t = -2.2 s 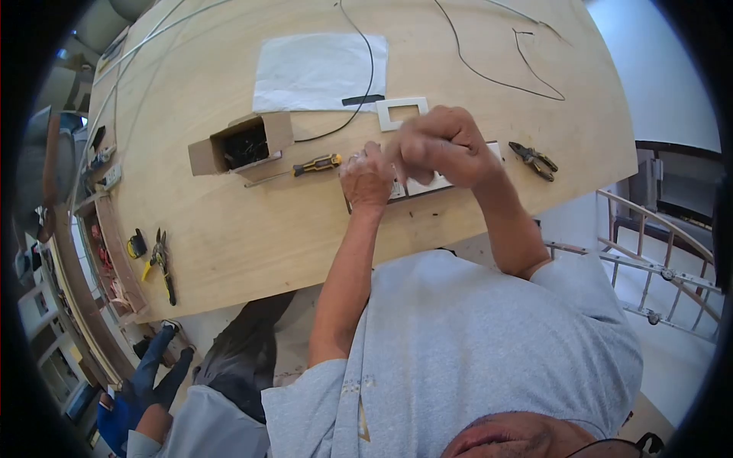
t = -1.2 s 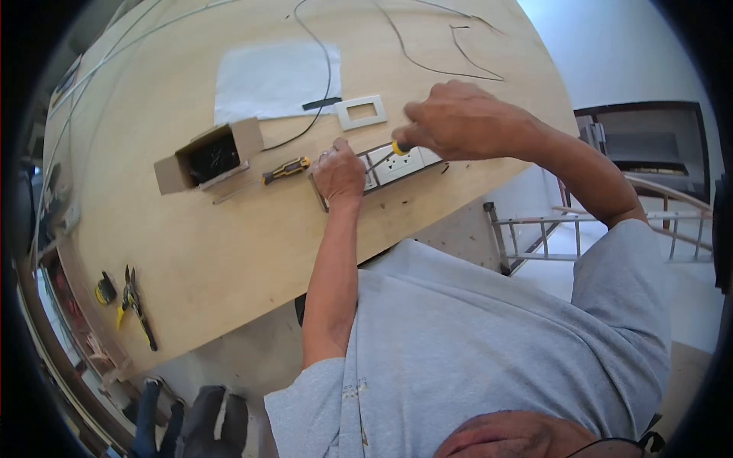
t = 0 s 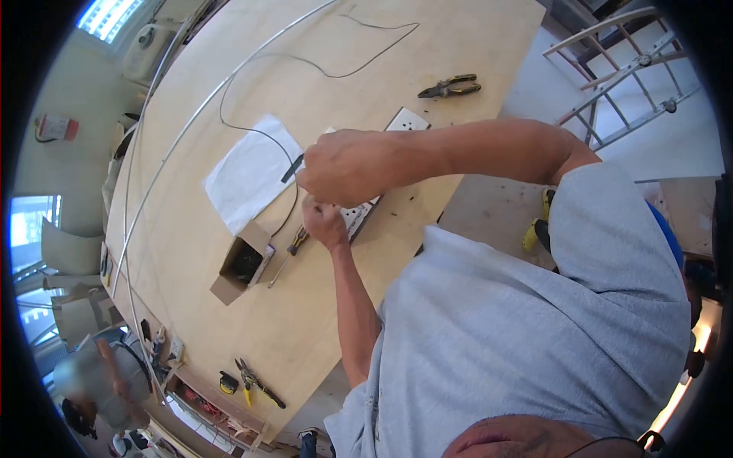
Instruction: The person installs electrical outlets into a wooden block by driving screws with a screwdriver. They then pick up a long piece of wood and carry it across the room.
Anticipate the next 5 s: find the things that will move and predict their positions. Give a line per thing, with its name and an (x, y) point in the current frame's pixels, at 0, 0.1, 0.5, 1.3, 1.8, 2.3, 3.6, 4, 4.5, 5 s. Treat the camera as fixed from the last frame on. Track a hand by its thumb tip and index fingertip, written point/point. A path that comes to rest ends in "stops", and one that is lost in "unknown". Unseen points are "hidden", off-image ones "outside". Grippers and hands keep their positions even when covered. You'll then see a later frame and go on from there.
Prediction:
large yellow and black screwdriver: hidden hidden hidden hidden hidden (324, 180) hidden hidden (379, 139) (378, 150)
left hand: (328, 189)/(319, 188) (308, 208)/(304, 203) (336, 233)/(310, 227) (342, 230)/(319, 217) (350, 222)/(329, 213) (352, 215)/(326, 211) (349, 228)/(331, 216) (346, 227)/(329, 215) (338, 253)/(312, 244) (244, 271)/(239, 269)
right hand: (334, 189)/(339, 178) (333, 191)/(344, 182) (319, 199)/(329, 181) (363, 194)/(347, 193) (363, 198)/(343, 198) (356, 195)/(337, 194) (338, 198)/(336, 178) (352, 190)/(349, 169) (409, 127)/(404, 129) (407, 136)/(400, 141)

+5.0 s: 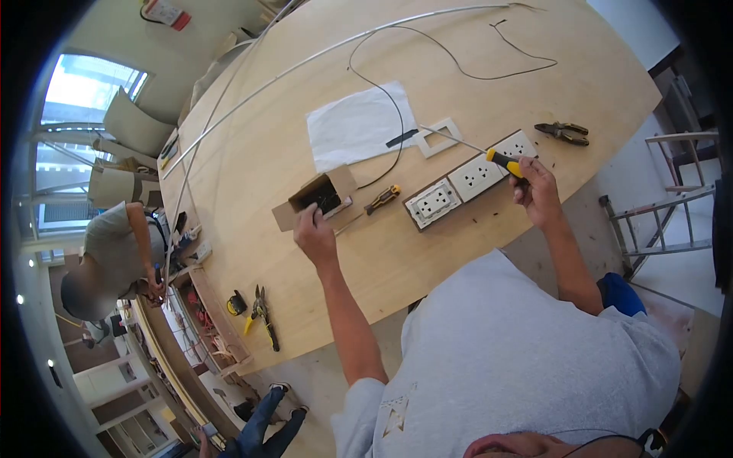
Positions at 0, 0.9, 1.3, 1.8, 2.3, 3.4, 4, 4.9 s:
large yellow and black screwdriver: (493, 156) (514, 163) (504, 179) (449, 227) (458, 235) (482, 211) (459, 202) hidden
small black screw: hidden hidden hidden (337, 231) (355, 236) (410, 209) (407, 214) hidden
left hand: (318, 207)/(314, 202) (324, 184)/(317, 184) (289, 197)/(290, 197) (325, 229)/(325, 228) (343, 233)/(344, 234) (421, 215)/(403, 198) stops
right hand: (523, 155)/(514, 157) (544, 168)/(535, 169) (540, 180)/(527, 177) (494, 226)/(488, 207) (500, 234)/(496, 214) (511, 218)/(508, 198) (483, 208)/(476, 192) (421, 208)/(417, 198)

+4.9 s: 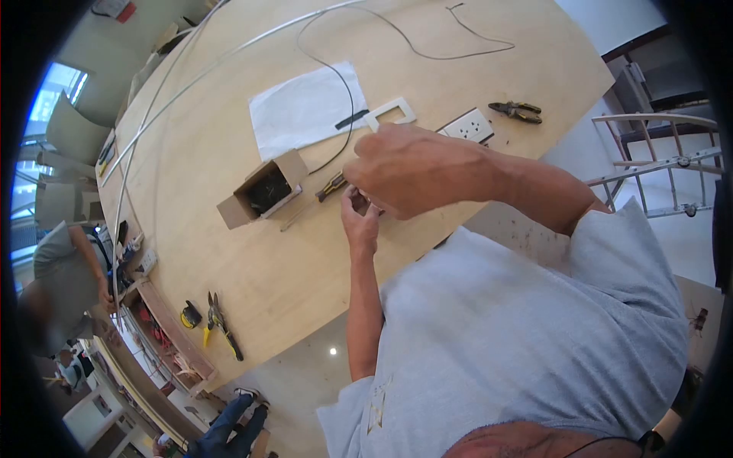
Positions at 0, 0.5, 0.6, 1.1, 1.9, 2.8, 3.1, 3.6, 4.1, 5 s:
left hand: (380, 197)/(359, 181) (379, 198)/(362, 185) (379, 198)/(362, 185) (390, 196)/(361, 166) (387, 168)/(378, 152) (380, 198)/(366, 176) (378, 199)/(366, 181) (381, 200)/(367, 178) (379, 199)/(369, 180) (378, 200)/(360, 176)
right hand: (393, 188)/(387, 178) (381, 207)/(360, 194) (380, 202)/(372, 190) (380, 201)/(380, 190) (296, 243)/(296, 188) (376, 190)/(380, 171) (381, 206)/(364, 196) (371, 222)/(365, 209) (408, 209)/(383, 191) (373, 194)/(369, 178)

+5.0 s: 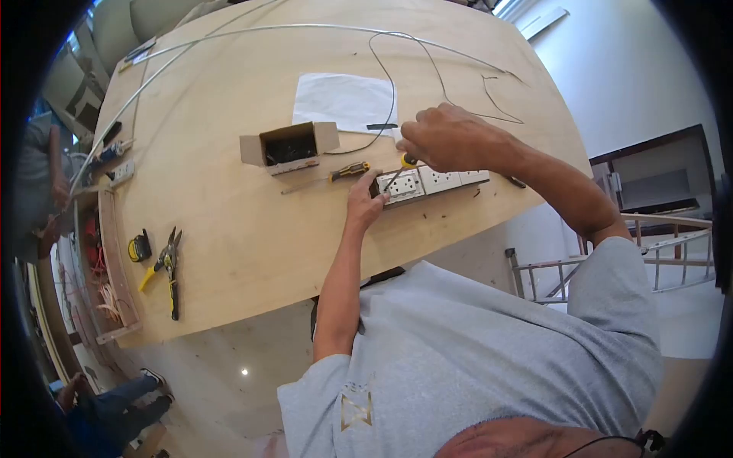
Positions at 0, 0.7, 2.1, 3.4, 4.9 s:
large yellow and black screwdriver: (408, 161) (397, 165) (405, 196) (424, 157) (438, 160)
right hand: (428, 156)/(429, 144) (409, 170)/(407, 153) (441, 164)/(437, 183) (416, 122)/(417, 159) (444, 169)/(420, 173)

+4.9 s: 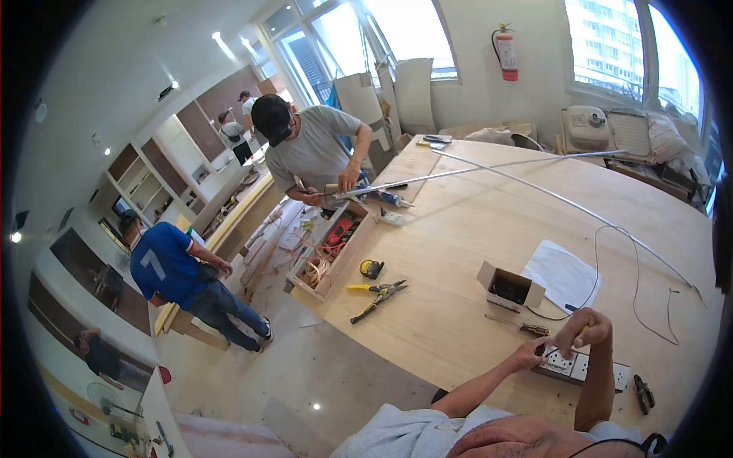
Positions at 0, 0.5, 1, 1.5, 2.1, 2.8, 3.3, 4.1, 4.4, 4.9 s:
large yellow and black screwdriver: (576, 335) (568, 336) (564, 337) (561, 334) (557, 332) (564, 333) (560, 332) hidden hidden hidden
left hand: (544, 360)/(553, 337) (544, 360)/(554, 338) (544, 360)/(552, 338) (546, 363)/(555, 342) (546, 360)/(553, 340) (546, 359)/(553, 339) (547, 359)/(554, 336) (582, 345)/(588, 316) (570, 343)/(584, 335) (589, 348)/(596, 331)
right hand: (576, 342)/(562, 340) (576, 311)/(559, 332) (565, 309)/(556, 316) (582, 338)/(575, 333) (560, 335)/(573, 330) (574, 335)/(581, 325) (565, 328)/(576, 320) (563, 318)/(570, 316) (563, 329)/(573, 326) (576, 315)/(586, 323)

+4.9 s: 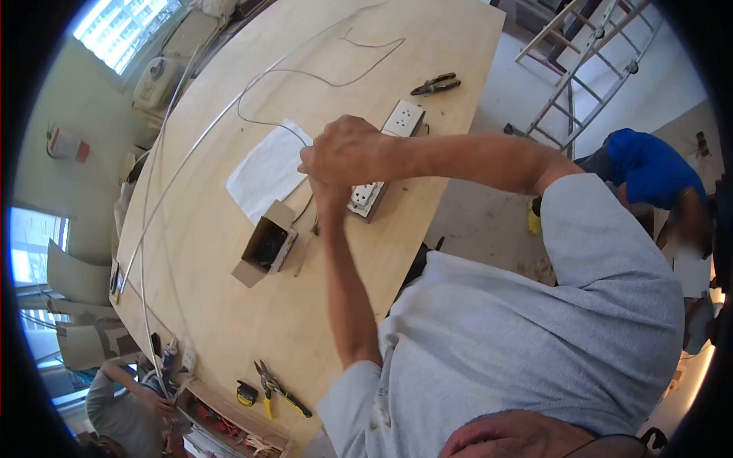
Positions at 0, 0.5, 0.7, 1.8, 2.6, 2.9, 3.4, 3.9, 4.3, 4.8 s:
left hand: (363, 157)/(344, 143) (339, 157)/(324, 157) (352, 160)/(336, 151) (350, 164)/(336, 155) (349, 154)/(324, 152) (360, 178)/(363, 174) (362, 167)/(358, 153) (369, 194)/(362, 174) (365, 209)/(337, 201) (363, 208)/(337, 200)
right hand: (312, 178)/(327, 162) (313, 187)/(324, 167) (332, 185)/(337, 162) (331, 183)/(333, 162) (309, 178)/(321, 160) (323, 200)/(326, 183) (330, 195)/(331, 175) (336, 186)/(337, 167) (353, 188)/(345, 180) (339, 178)/(333, 172)

